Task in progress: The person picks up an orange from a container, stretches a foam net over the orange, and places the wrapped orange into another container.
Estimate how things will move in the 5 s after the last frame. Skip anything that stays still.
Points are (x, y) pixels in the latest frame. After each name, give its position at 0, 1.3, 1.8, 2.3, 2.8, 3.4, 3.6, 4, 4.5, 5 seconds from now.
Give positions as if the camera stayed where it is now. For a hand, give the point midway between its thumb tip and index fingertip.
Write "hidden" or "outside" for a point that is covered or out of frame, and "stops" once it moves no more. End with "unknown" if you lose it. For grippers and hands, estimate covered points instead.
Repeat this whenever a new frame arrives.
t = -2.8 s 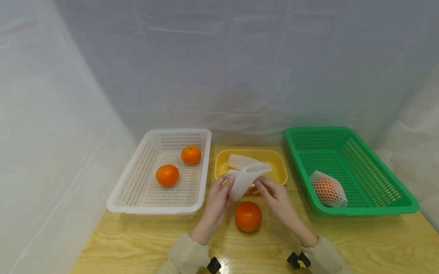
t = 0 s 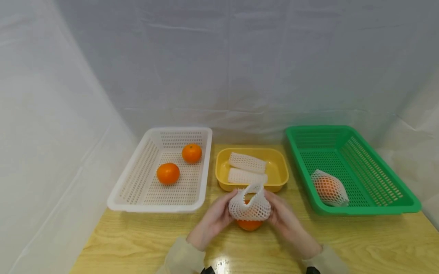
orange: (250, 218) (250, 215) (250, 212) (248, 209) (249, 208) (249, 205) (246, 204) (241, 198) (247, 197) (251, 195)
white foam net: (250, 205) (250, 214) (249, 211) (248, 209) (248, 208) (246, 205) (245, 204) (244, 204) (247, 201) (251, 199)
left hand: (234, 190) (233, 197) (231, 192) (232, 189) (235, 190) (234, 185) (232, 186) (232, 184) (234, 182) (233, 177)
right hand: (256, 190) (254, 201) (256, 198) (255, 193) (250, 190) (252, 190) (252, 194) (253, 194) (246, 191) (245, 191)

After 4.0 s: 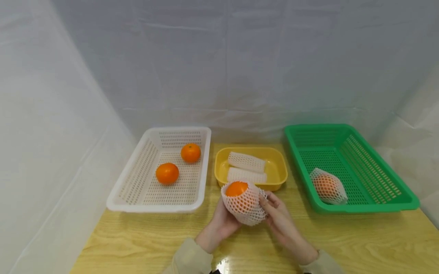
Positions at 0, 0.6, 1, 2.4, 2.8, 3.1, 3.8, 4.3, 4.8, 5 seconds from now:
orange: (240, 197) (246, 196) (250, 194) (258, 196) (280, 188) (314, 172) (360, 165) (357, 178) (354, 183) (353, 183)
white foam net: (244, 203) (246, 200) (250, 198) (258, 199) (280, 191) (313, 175) (358, 164) (355, 178) (352, 182) (351, 182)
left hand: (231, 183) (233, 181) (233, 176) (240, 177) (238, 174) (229, 173) (195, 160) (174, 147) (169, 147) (173, 153)
right hand: (252, 193) (245, 190) (244, 190) (250, 191) (272, 181) (303, 167) (348, 159) (348, 171) (342, 175) (341, 175)

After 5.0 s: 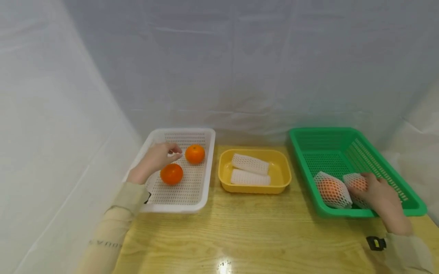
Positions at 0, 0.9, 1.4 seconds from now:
left hand: (177, 154) (176, 176) unknown

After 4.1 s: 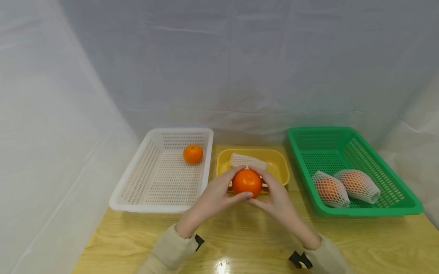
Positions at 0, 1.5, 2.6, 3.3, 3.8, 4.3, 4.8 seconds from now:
orange: (247, 184) (252, 212) (252, 215) stops
white foam net: (248, 162) (248, 162) (248, 162) (248, 162) (248, 163) (249, 159) (254, 145)
left hand: (243, 179) (249, 206) (249, 207) (249, 208) (248, 207) (249, 205) (248, 198)
right hand: (241, 182) (246, 208) (252, 204) (252, 166) (253, 166) (255, 162) (258, 157)

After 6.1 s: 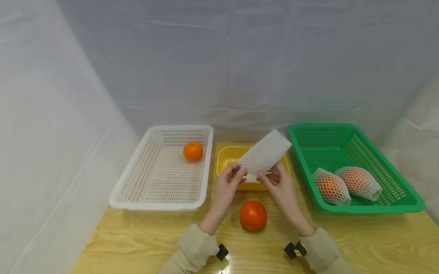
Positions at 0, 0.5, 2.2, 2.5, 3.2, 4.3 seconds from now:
white foam net: (265, 154) (254, 157) (238, 184) (244, 183) (252, 190) (252, 214)
right hand: (253, 167) (247, 174) (246, 175) (247, 176) (255, 182) (256, 199)

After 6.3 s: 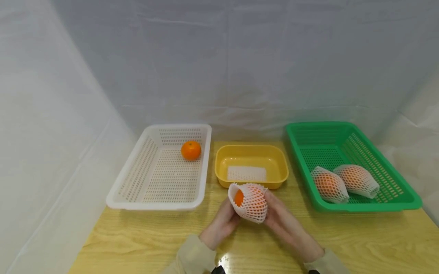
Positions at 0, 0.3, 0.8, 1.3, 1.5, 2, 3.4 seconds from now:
orange: (251, 202) (251, 201) (245, 199) (245, 196) (247, 195) (260, 194) (262, 192)
white foam net: (249, 203) (252, 201) (247, 203) (245, 200) (247, 199) (258, 198) (261, 196)

